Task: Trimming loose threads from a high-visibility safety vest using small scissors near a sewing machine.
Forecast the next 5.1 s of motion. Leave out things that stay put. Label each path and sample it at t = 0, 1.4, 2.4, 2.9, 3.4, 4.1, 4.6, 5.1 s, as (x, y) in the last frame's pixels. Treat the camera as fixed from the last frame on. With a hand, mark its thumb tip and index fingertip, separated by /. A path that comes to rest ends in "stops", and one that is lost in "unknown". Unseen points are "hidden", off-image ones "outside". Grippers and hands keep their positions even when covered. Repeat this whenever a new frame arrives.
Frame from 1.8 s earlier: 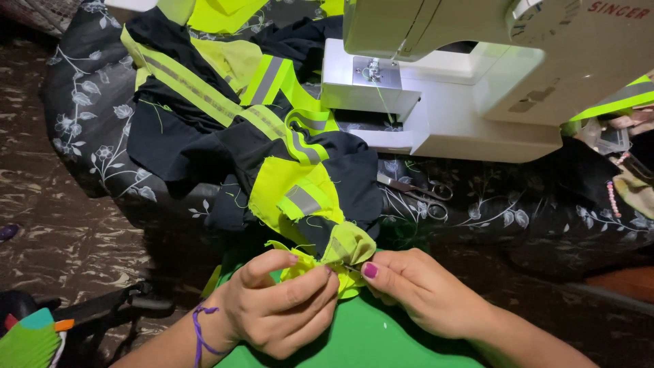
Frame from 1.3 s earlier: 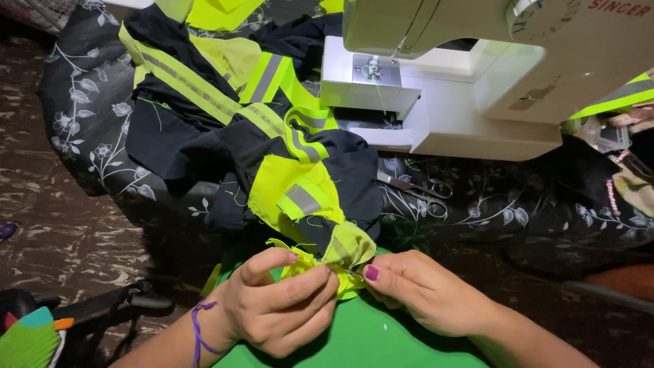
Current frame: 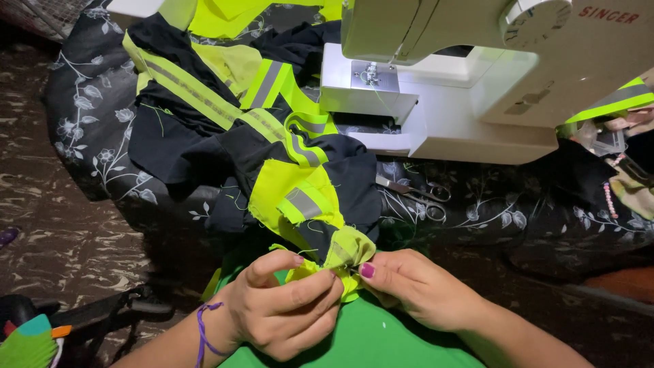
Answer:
small metal thread snips: (357, 269) (362, 275) (407, 277) (393, 226) (409, 233) (416, 224) (412, 236) (421, 245)
left hand: (337, 311)/(326, 310) (338, 310)/(320, 313) (324, 314)/(312, 315) (332, 297)/(314, 303) (342, 266)/(342, 264) (343, 278)/(337, 281) (341, 284)/(340, 283) (332, 265)/(325, 283)
right hand: (361, 268)/(389, 295) (366, 273)/(394, 304) (381, 289)/(411, 295) (348, 243)/(391, 238) (360, 239)/(406, 239) (362, 243)/(409, 235) (364, 260)/(409, 247) (376, 254)/(415, 248)

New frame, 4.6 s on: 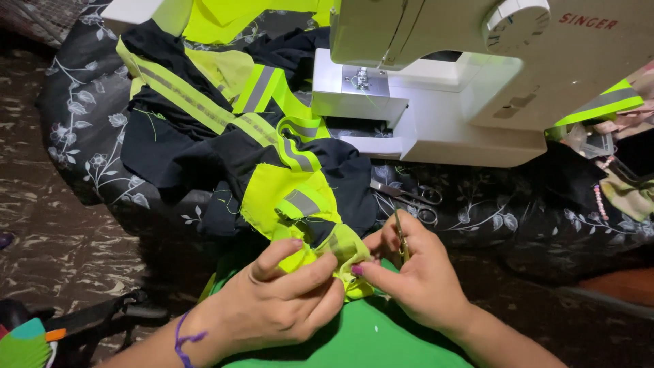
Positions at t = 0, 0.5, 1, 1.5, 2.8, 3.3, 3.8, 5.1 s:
small metal thread snips: (402, 241) (411, 251) (399, 251) (427, 241) (441, 241) (452, 191) (432, 195) (367, 316)
left hand: (330, 290)/(330, 290) (321, 271)/(314, 289) (315, 274)/(310, 273) (348, 242)/(341, 241) (281, 206)/(329, 199) (321, 231)/(329, 200) (314, 220)/(320, 192) (298, 265)/(307, 233)
right hand: (354, 266)/(399, 253) (367, 260)/(405, 254) (353, 274)/(391, 257) (377, 262)/(422, 251) (384, 261)/(430, 248) (395, 206)/(433, 208) (393, 207)/(417, 209) (364, 284)/(374, 285)

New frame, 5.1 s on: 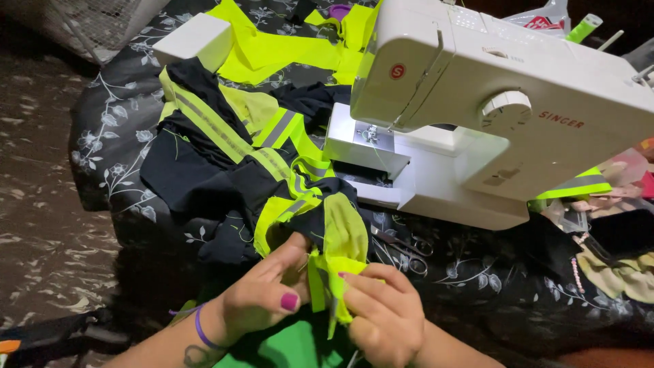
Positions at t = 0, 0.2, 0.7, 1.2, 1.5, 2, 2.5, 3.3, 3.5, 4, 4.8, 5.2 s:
navy and neon yellow safety vest: (270, 187) (268, 187) (267, 187) (257, 190) (258, 192) (256, 193) (254, 192) (249, 192) (249, 192) (251, 192) (258, 192) (264, 191)
small metal thread snips: (355, 359) (341, 360) (418, 265) (368, 360) outside (347, 287) (324, 297) (310, 297) (312, 298) (316, 299) (326, 302) (325, 297)
left hand: (295, 300)/(306, 270) (330, 325)/(340, 241) (331, 271)/(351, 250) (321, 238)/(296, 253) (316, 271)/(307, 264) (288, 286)/(264, 286) (292, 286)/(309, 268) (289, 309)/(315, 277) (290, 308)/(314, 277) (298, 308)/(324, 279) (302, 311)/(328, 274) (306, 307)/(331, 273)
right hand: (356, 326)/(364, 329) (345, 331)/(351, 332) (354, 276)/(398, 268) (351, 314)/(365, 318) (334, 329)/(351, 336) (358, 281)/(349, 308) (325, 294)/(350, 325) (315, 292)/(342, 328) (318, 294)/(347, 327) (321, 295)/(347, 330) (331, 297)/(358, 332) (330, 296)/(349, 330)

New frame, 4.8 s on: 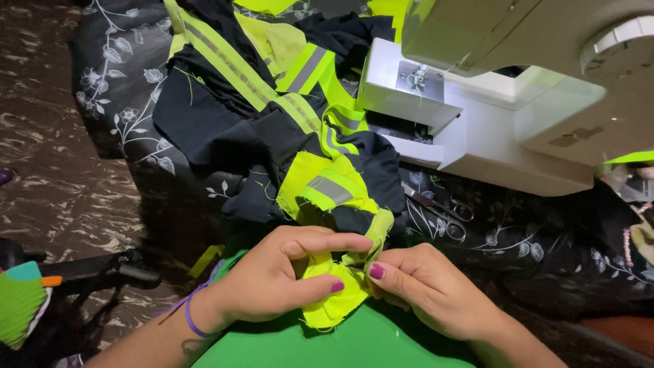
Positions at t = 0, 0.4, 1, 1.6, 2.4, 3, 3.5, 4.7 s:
navy and neon yellow safety vest: (290, 145) (297, 144) (304, 145) stops
small metal thread snips: (364, 270) (362, 265) (367, 274) (369, 276) (365, 270) (363, 279) (365, 282) (422, 220)
left hand: (341, 282)/(370, 243) (345, 277)/(373, 241) (348, 278)/(373, 241) (349, 278)/(374, 241) (351, 279)/(378, 243) (352, 280)/(376, 239) (359, 275)/(369, 239) (352, 272)/(367, 239)
right hand: (371, 266)/(398, 303) (369, 265)/(388, 300) (377, 272)/(394, 302) (378, 275)/(388, 303) (375, 272)/(392, 301) (374, 279)/(380, 302) (365, 290)/(383, 304) (371, 246)/(414, 236)

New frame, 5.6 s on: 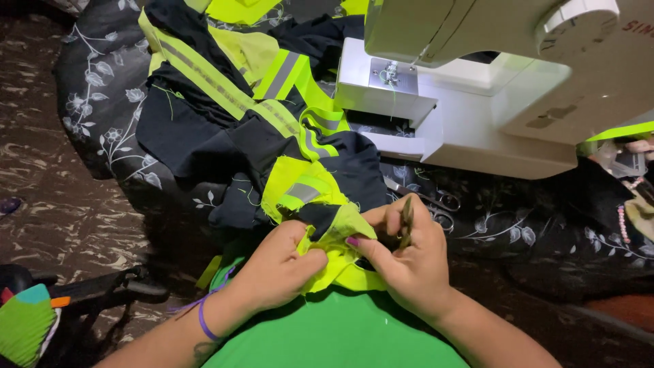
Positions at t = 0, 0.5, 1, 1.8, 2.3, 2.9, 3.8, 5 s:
small metal thread snips: (406, 225) (419, 230) (426, 259) (372, 282) (369, 273) (368, 274) (417, 260) (407, 269)
left hand: (318, 255)/(295, 251) (340, 269)/(324, 270) (335, 277)/(313, 270) (345, 273)/(314, 262) (349, 279)/(340, 266) (345, 281)/(358, 257) (346, 266)/(356, 238) (297, 245)/(338, 230)
right hand: (353, 235)/(395, 236) (362, 241)/(405, 242) (371, 249)/(415, 258) (384, 276)/(391, 295) (378, 272)/(392, 285) (378, 274)/(394, 285) (372, 273)/(382, 260) (360, 287)/(379, 272)

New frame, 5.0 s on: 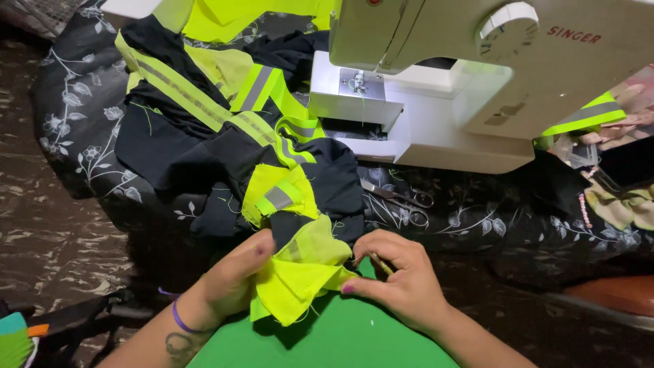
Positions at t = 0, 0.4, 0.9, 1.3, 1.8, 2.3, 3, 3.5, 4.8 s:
navy and neon yellow safety vest: (256, 163) (256, 162) (253, 161) (252, 162) (245, 155) (246, 146) (269, 136) (252, 129) (258, 145)
small metal thread snips: (382, 265) (390, 259) (412, 257) (394, 259) (433, 208) (467, 199) (498, 208) (480, 198) (467, 192)
left hand: (275, 248)/(316, 233) (288, 222)/(307, 229) (253, 250)/(315, 212) (325, 260)/(342, 236) (326, 208)/(351, 179) (403, 159)/(402, 154) (441, 132)/(418, 138) (403, 114)/(361, 146) (368, 171)/(381, 155)
right hand: (339, 285)/(356, 270) (352, 277)/(367, 277) (371, 261)/(377, 260) (366, 259)/(359, 259) (402, 203)/(398, 204) (427, 193)/(436, 179) (442, 202)/(460, 176) (463, 183)/(447, 170) (448, 183)/(434, 186)

